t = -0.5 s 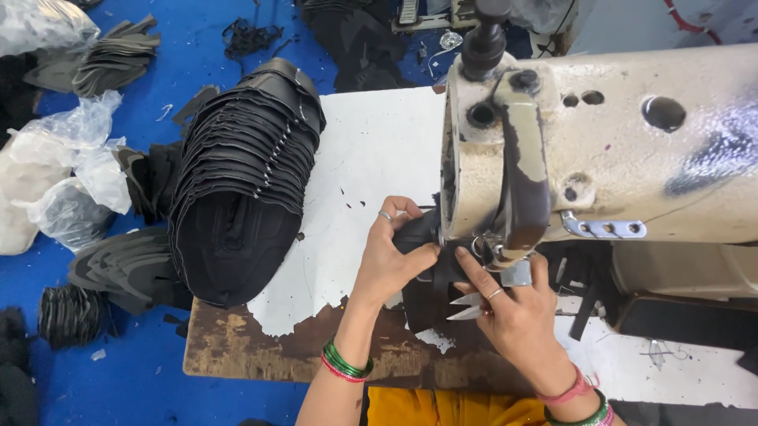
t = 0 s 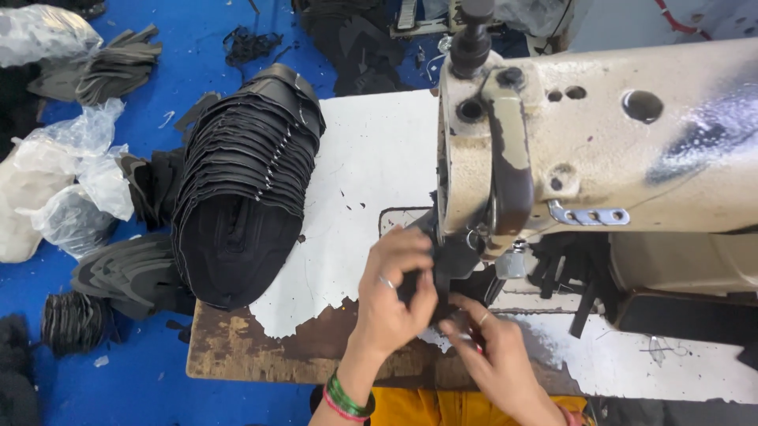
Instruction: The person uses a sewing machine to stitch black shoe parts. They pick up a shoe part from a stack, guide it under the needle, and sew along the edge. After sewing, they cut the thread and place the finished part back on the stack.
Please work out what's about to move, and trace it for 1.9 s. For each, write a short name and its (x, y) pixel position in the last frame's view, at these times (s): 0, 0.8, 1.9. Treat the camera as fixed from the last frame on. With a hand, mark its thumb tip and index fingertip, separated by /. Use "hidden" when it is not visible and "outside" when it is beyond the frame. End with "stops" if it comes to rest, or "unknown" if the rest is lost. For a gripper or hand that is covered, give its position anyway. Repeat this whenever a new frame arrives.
black shoe upper with strap: (436, 270) (420, 262) (421, 260)
small metal thread snips: (464, 336) (459, 311) (463, 299)
left hand: (426, 270)/(416, 251) (421, 295)/(432, 281) (424, 280)/(437, 270)
right hand: (453, 328)/(453, 308) (465, 294)/(449, 264) (478, 284)/(449, 248)

